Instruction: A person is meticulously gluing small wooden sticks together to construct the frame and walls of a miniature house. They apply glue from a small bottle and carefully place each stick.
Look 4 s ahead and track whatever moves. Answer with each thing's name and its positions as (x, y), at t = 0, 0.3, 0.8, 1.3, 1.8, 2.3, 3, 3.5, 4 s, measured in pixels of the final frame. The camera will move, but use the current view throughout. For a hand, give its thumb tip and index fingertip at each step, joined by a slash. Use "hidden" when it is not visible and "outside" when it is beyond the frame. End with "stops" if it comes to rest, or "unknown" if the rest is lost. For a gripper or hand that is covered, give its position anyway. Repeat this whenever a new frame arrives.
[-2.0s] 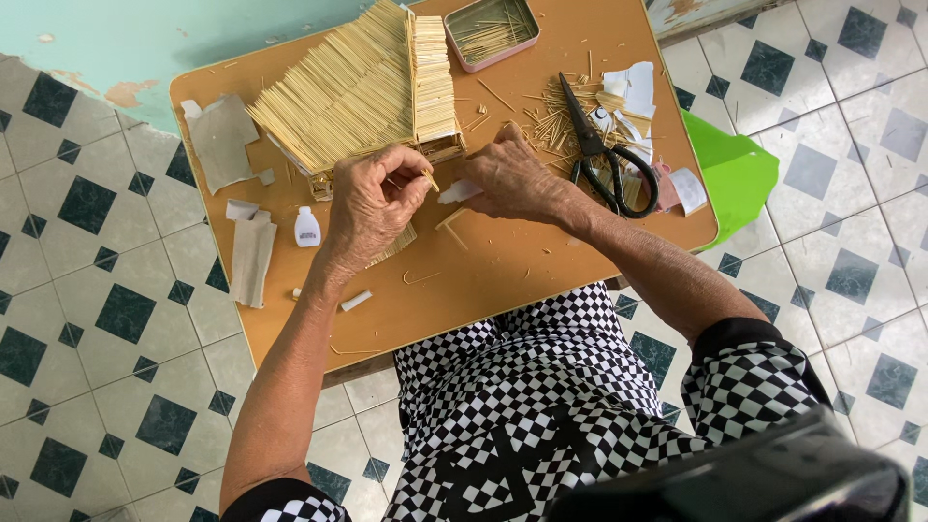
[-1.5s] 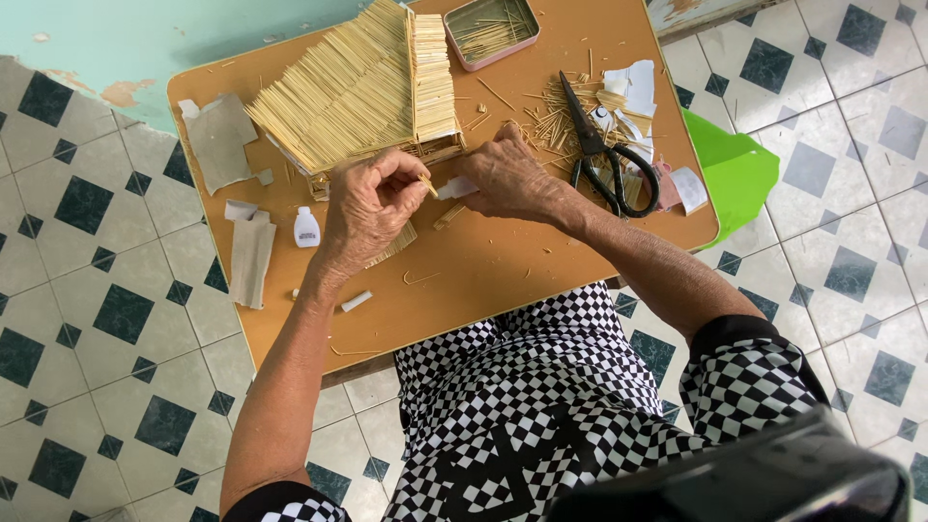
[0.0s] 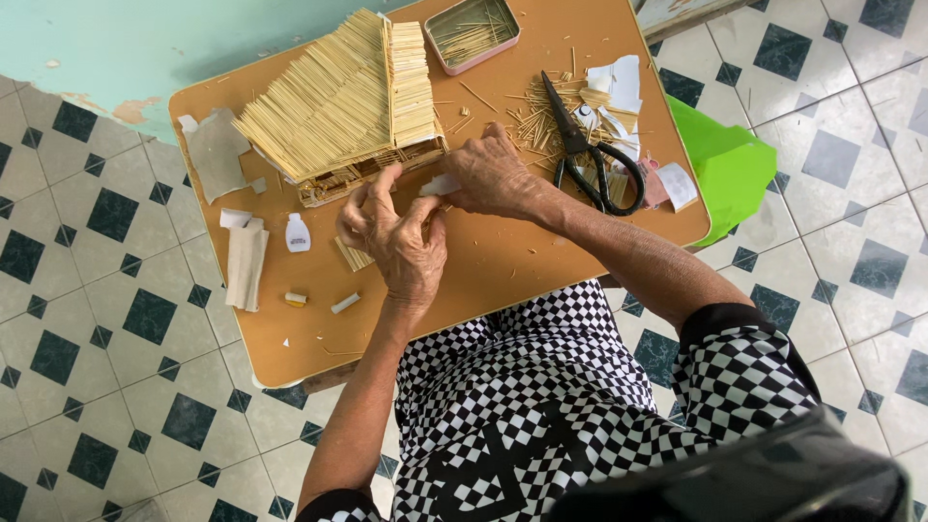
left hand: (435, 213)/(432, 207) (436, 210)/(432, 202) (440, 208)/(436, 203) (450, 195)/(432, 202) (425, 214)/(424, 211) (427, 239)/(410, 202) (423, 231)/(422, 222) (416, 232)/(425, 236) (417, 237)/(426, 237)
right hand: (451, 198)/(462, 180) (458, 194)/(456, 179) (458, 187)/(457, 169) (436, 197)/(441, 175) (451, 196)/(448, 180) (455, 196)/(454, 178) (465, 194)/(461, 181) (469, 198)/(463, 185) (468, 201)/(464, 185)

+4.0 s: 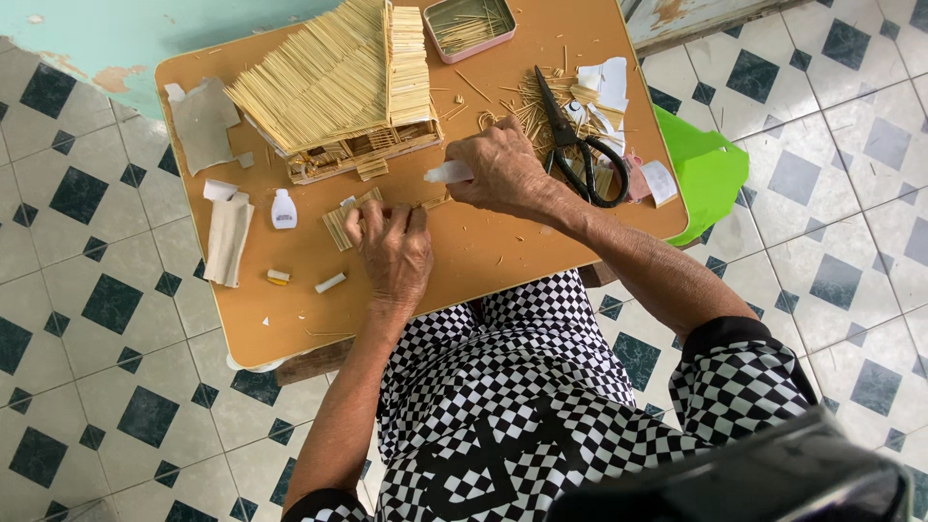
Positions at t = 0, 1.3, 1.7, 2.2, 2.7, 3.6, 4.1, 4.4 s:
small translucent glue bottle: (450, 173) (445, 176) (444, 174) (445, 173) (454, 174) (464, 171) (465, 191) (485, 174)
left hand: (407, 218)/(417, 219) (409, 224)/(411, 192) (428, 191)/(429, 176) (436, 199)/(427, 183) (452, 200)/(440, 194) (450, 194)/(443, 195) stops
right hand: (460, 186)/(456, 170) (459, 189)/(454, 171) (455, 188)/(454, 171) (445, 189)/(455, 170) (443, 197)/(456, 177) (447, 189)/(463, 179) (454, 208)/(465, 197) (473, 188)/(478, 179)

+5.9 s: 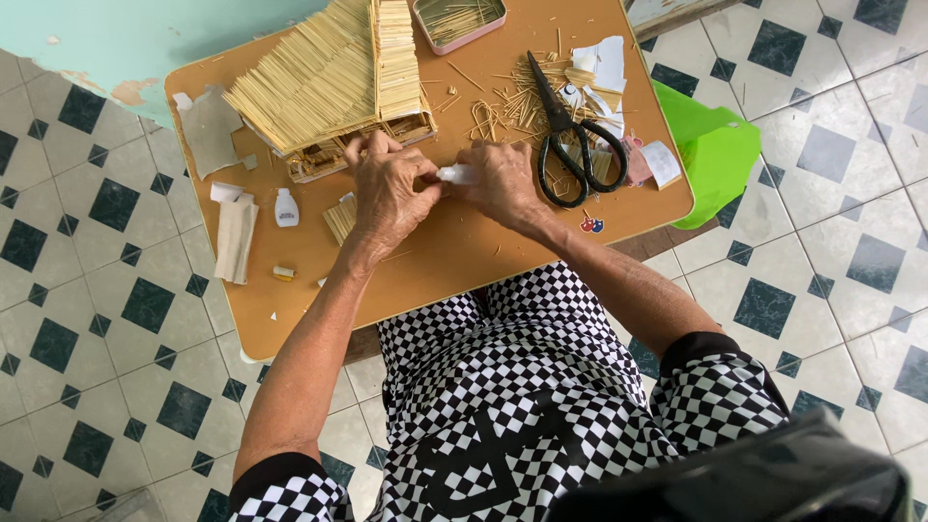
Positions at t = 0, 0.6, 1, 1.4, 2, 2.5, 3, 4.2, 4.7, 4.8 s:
small translucent glue bottle: (458, 174) (489, 154) (486, 172) (485, 179) (465, 181) stops
right hand: (455, 191)/(456, 174) (504, 175)/(494, 142) (497, 188)/(480, 155) (500, 189)/(489, 164) (482, 190)/(473, 167) (477, 190)/(471, 169) (475, 187)/(476, 169) stops

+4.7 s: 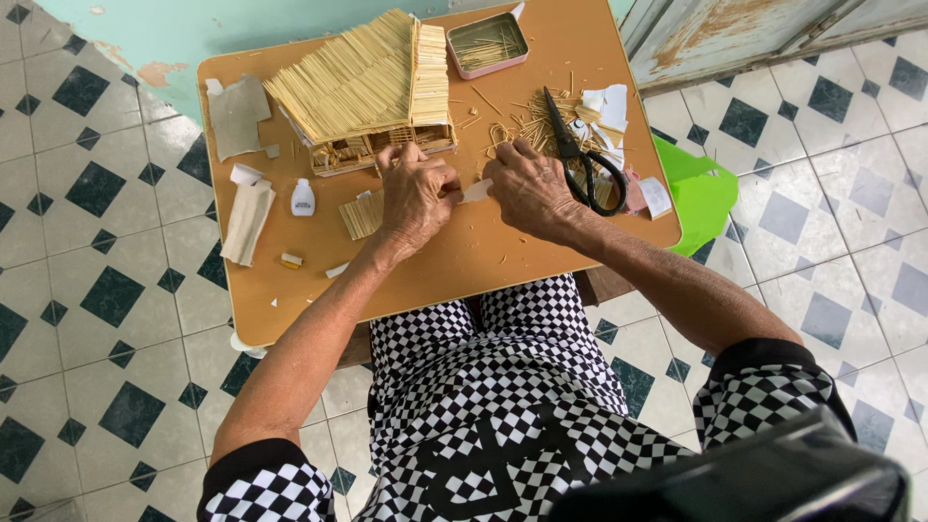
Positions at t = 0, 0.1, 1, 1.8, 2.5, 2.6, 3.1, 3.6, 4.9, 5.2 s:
small translucent glue bottle: (477, 191) (477, 192) (476, 191) (475, 193) (477, 191) (477, 191) (504, 180) (551, 112) (528, 59) (527, 62)
right hand: (490, 192)/(496, 180) (490, 192)/(497, 180) (491, 191)/(496, 178) (491, 193)/(496, 181) (491, 192)/(497, 181) (491, 191)/(497, 182) (510, 183)/(513, 172) (546, 127)/(535, 116) (514, 87)/(526, 73) (534, 85)/(557, 50)

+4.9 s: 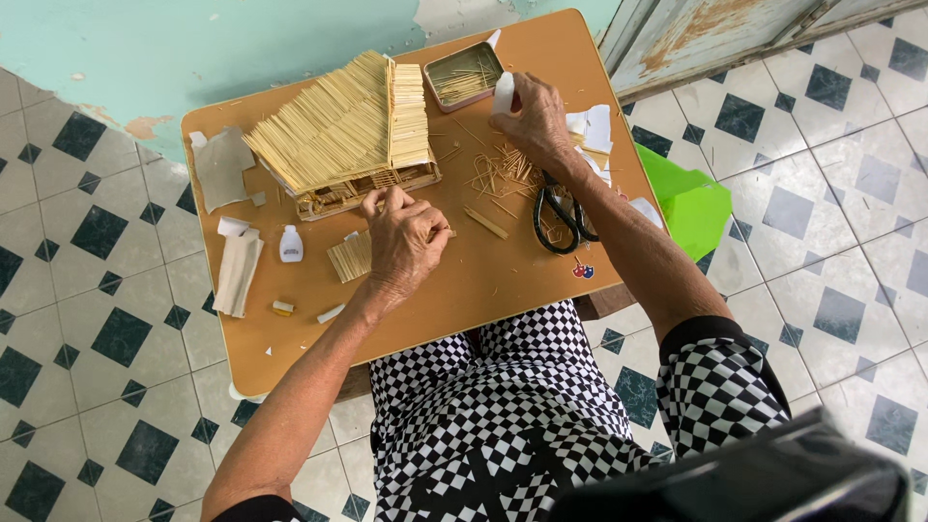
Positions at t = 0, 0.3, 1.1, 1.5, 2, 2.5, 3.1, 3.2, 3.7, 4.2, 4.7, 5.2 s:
narrow strip of glued wooden sticks: (486, 223) (486, 223) hidden hidden hidden hidden hidden hidden hidden hidden (479, 219) (481, 245)
right hand: (494, 119)/(505, 105) (513, 118)/(533, 83) (460, 222)/(455, 225) (459, 224)/(455, 229) (452, 228)/(454, 229) (448, 229)/(452, 230) (450, 228)/(452, 229) (449, 228)/(451, 229) (450, 229)/(450, 230) (467, 208)/(464, 207) (493, 222)/(504, 224) (489, 245)/(491, 244)

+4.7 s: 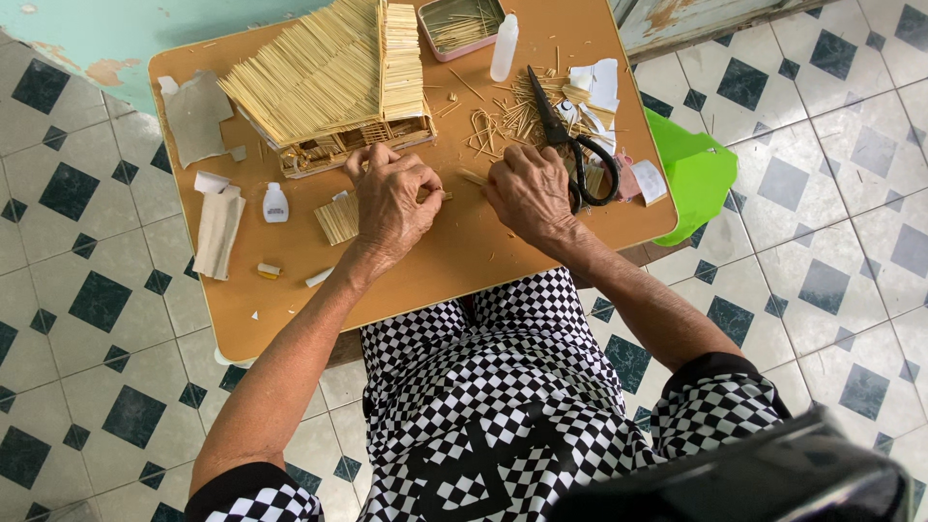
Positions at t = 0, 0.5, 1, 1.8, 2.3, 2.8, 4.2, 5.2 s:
narrow strip of glued wooden sticks: (476, 180) (478, 207) (466, 205) (461, 209) (457, 215) (464, 213) (459, 192) (457, 193)
left hand: (439, 191)/(433, 195) (437, 190)/(433, 194) (435, 189)/(431, 193) (433, 189)/(429, 194) (434, 189)/(430, 195) (434, 190)/(430, 194) (437, 195)/(433, 193) (416, 201)/(412, 191)
right hand: (491, 183)/(502, 185) (487, 208)/(489, 206) (467, 205)/(471, 205) (459, 212)/(464, 208) (457, 217)/(459, 215) (462, 210)/(464, 209) (465, 193)/(467, 193) (466, 196)/(470, 194)

